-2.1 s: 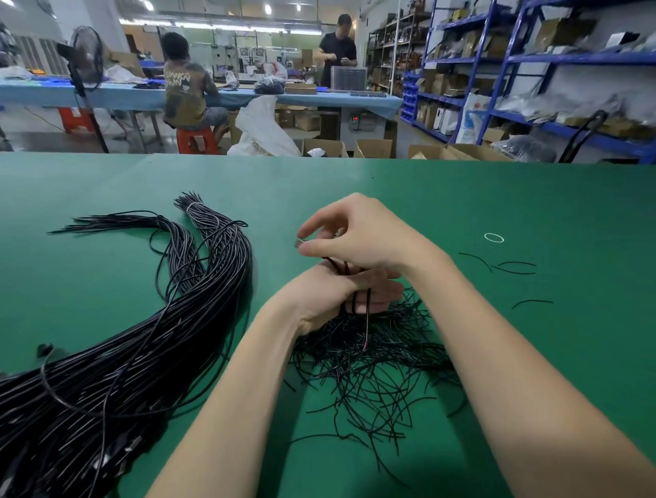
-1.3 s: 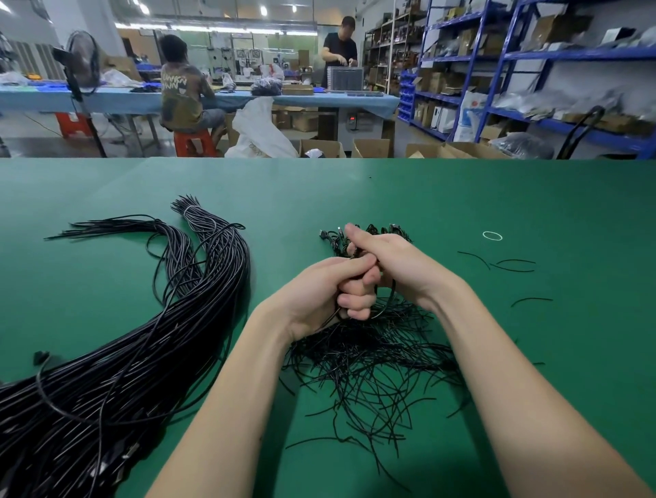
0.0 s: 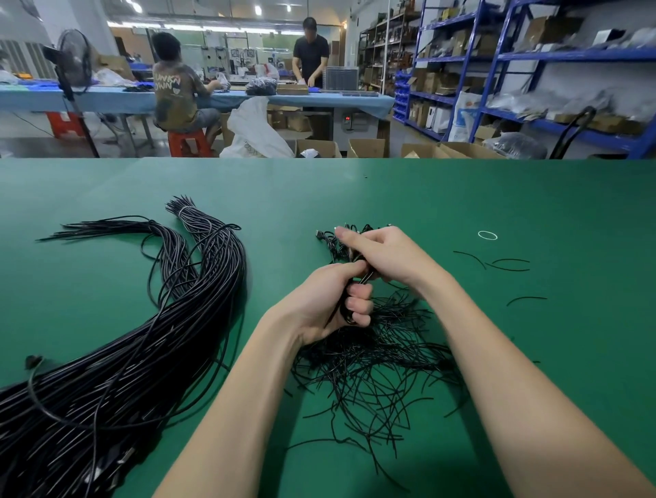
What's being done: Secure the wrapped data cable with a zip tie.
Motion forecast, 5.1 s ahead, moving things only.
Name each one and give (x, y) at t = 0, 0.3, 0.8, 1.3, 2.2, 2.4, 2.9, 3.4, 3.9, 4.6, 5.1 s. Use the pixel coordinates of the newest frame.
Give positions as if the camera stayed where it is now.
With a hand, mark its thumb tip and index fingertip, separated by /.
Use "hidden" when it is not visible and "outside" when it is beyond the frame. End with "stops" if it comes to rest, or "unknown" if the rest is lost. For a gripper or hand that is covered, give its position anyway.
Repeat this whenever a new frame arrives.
black USB data cable: (357, 281) (362, 275) (367, 274) (368, 270) (345, 255) (351, 258) (356, 262) (365, 268) (357, 263) (375, 249) (384, 281)
black twist tie: hidden hidden hidden hidden (394, 288) (396, 258) (364, 262) (375, 261) (358, 266) (378, 252) (385, 281)
left hand: (368, 264)/(375, 276) (363, 265)/(360, 273) (369, 268)/(374, 269) (376, 271)/(377, 271) (348, 260)/(346, 261) (351, 262)/(350, 262) (359, 261)/(357, 258) (373, 259)/(372, 254) (355, 261)/(362, 264) (369, 248)/(374, 247) (378, 282)/(388, 277)
right hand: (333, 230)/(363, 257) (337, 235)/(353, 263) (360, 233)/(375, 260) (365, 229)/(384, 255) (399, 286)/(399, 289) (398, 247)/(396, 253) (368, 262)/(366, 268) (376, 270)/(371, 273) (366, 271)/(362, 272) (378, 253)/(372, 262) (384, 282)/(376, 275)

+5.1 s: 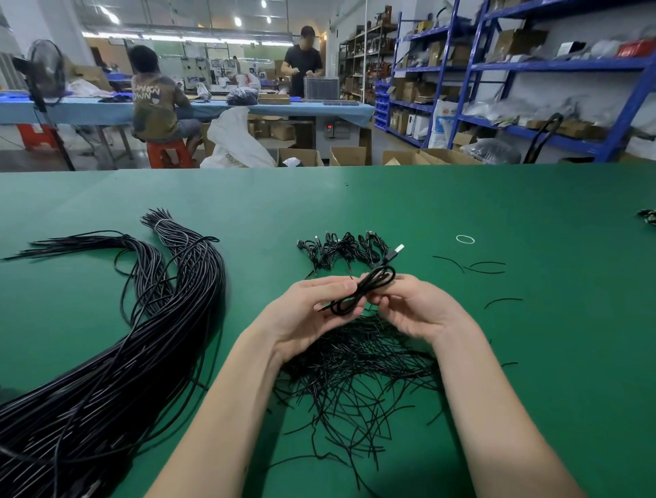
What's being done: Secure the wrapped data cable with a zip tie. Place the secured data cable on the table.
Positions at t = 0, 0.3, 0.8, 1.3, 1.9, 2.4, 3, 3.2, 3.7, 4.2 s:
black USB data cable: (363, 290) (378, 294) (365, 278) (316, 266) (342, 269) (342, 277) (336, 270) (334, 271) (340, 268) (338, 267)
black twist tie: (364, 290) (373, 292) (356, 277) (313, 263) (344, 267) (346, 275) (338, 269) (335, 271) (340, 266) (336, 264)
left hand: (356, 291)/(366, 286) (372, 302)/(377, 299) (359, 281)/(358, 282) (322, 270)/(321, 269) (341, 270)/(342, 265) (344, 278)/(348, 274) (338, 271)/(333, 269) (333, 274)/(336, 270) (338, 273)/(336, 266) (332, 270)/(332, 266)
right hand: (364, 290)/(355, 284) (371, 293)/(370, 292) (346, 273)/(348, 266) (318, 253)/(317, 258) (346, 269)/(350, 271) (350, 275)/(357, 280) (331, 272)/(340, 268) (330, 271)/(338, 266) (340, 265)/(345, 267) (337, 261)/(342, 262)

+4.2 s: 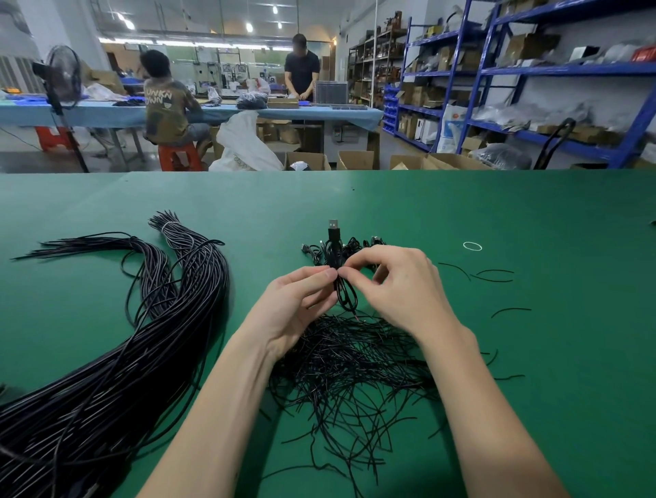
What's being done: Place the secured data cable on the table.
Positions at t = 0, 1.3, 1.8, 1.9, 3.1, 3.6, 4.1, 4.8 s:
black USB data cable: (340, 273) (344, 273) (345, 284) (343, 279) (364, 273) (331, 275) stops
black twist tie: (338, 270) (345, 271) (350, 284) (347, 279) (367, 277) (334, 274) (329, 269) (333, 276)
left hand: (334, 276)/(334, 272) (341, 279)/(339, 265) (342, 286)/(343, 272) (339, 281)/(338, 268) (356, 282)/(362, 266) (330, 273)/(336, 267) (320, 272)/(320, 262) (326, 272)/(325, 257)
right hand: (339, 267)/(345, 268) (347, 264)/(348, 273) (352, 283)/(346, 281) (355, 279)/(349, 268) (363, 268)/(360, 278) (336, 279)/(338, 275) (331, 275)/(333, 266) (328, 282)/(327, 288)

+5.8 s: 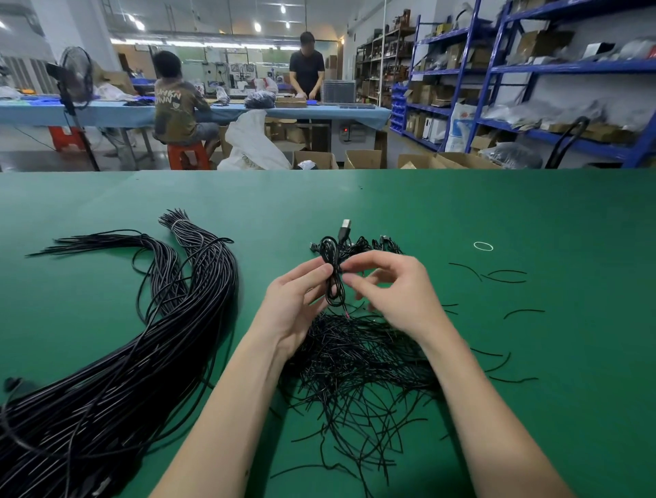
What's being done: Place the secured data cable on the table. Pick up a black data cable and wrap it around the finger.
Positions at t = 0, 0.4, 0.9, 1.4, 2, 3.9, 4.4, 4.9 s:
black USB data cable: hidden hidden hidden hidden hidden hidden (207, 307) (232, 256)
left hand: (332, 272)/(331, 261) (334, 277)/(339, 267) (329, 273)/(328, 260) (327, 270)/(328, 258) (327, 269)/(324, 258) (315, 291)/(323, 297) unknown
right hand: (344, 274)/(343, 266) (346, 276)/(346, 272) (338, 273)/(337, 274) (342, 270)/(341, 274) (342, 270)/(342, 270) (329, 292)/(325, 296) (210, 306)/(191, 304) (238, 252)/(229, 254)

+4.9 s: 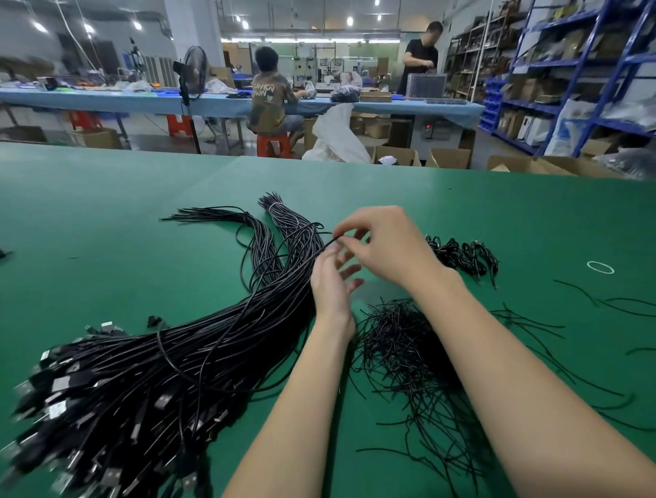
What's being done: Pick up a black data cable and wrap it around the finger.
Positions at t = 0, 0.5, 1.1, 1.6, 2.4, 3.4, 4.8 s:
black USB data cable: (334, 239) (394, 256) (501, 250) (418, 303) (420, 266) (421, 301) (426, 310)
left hand: (313, 249)/(338, 246) (357, 264)/(358, 252) (406, 260)/(416, 263) (389, 221)/(447, 231) (423, 239)/(478, 302) (429, 242)/(479, 304) (434, 260)/(477, 304)
right hand: (341, 237)/(332, 237) (383, 268)/(362, 254) (501, 253)/(501, 266) (429, 320)/(422, 341) (431, 243)/(456, 238) (456, 294)/(469, 289) (460, 279)/(458, 283)

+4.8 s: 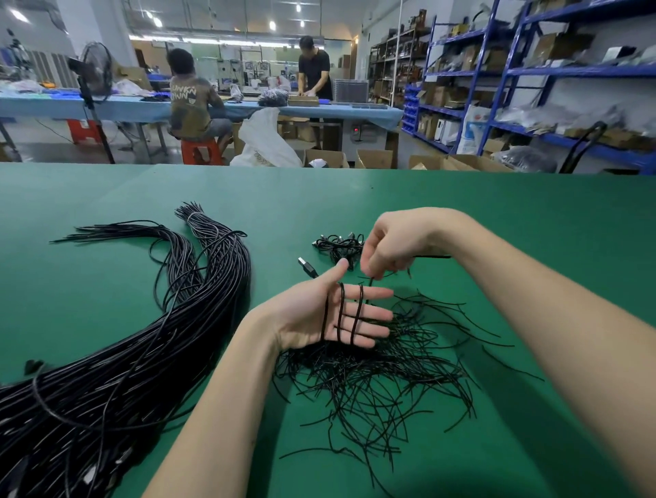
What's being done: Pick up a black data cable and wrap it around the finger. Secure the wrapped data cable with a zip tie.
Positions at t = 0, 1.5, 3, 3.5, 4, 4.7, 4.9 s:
black USB data cable: (343, 306) (342, 298) (374, 282) (375, 301) (380, 296) (382, 282) (383, 277)
left hand: (346, 257)/(388, 294) (368, 277)/(378, 276) (396, 271)/(411, 276) (395, 274)/(401, 297) (393, 282)/(410, 301) (379, 277)/(380, 281) (385, 277)/(380, 279)
right hand: (371, 272)/(370, 276) (351, 303)/(360, 298) (374, 237)/(393, 267) (379, 235)/(393, 271) (373, 249)/(370, 251) (380, 253)/(387, 252) (384, 248)/(392, 247)

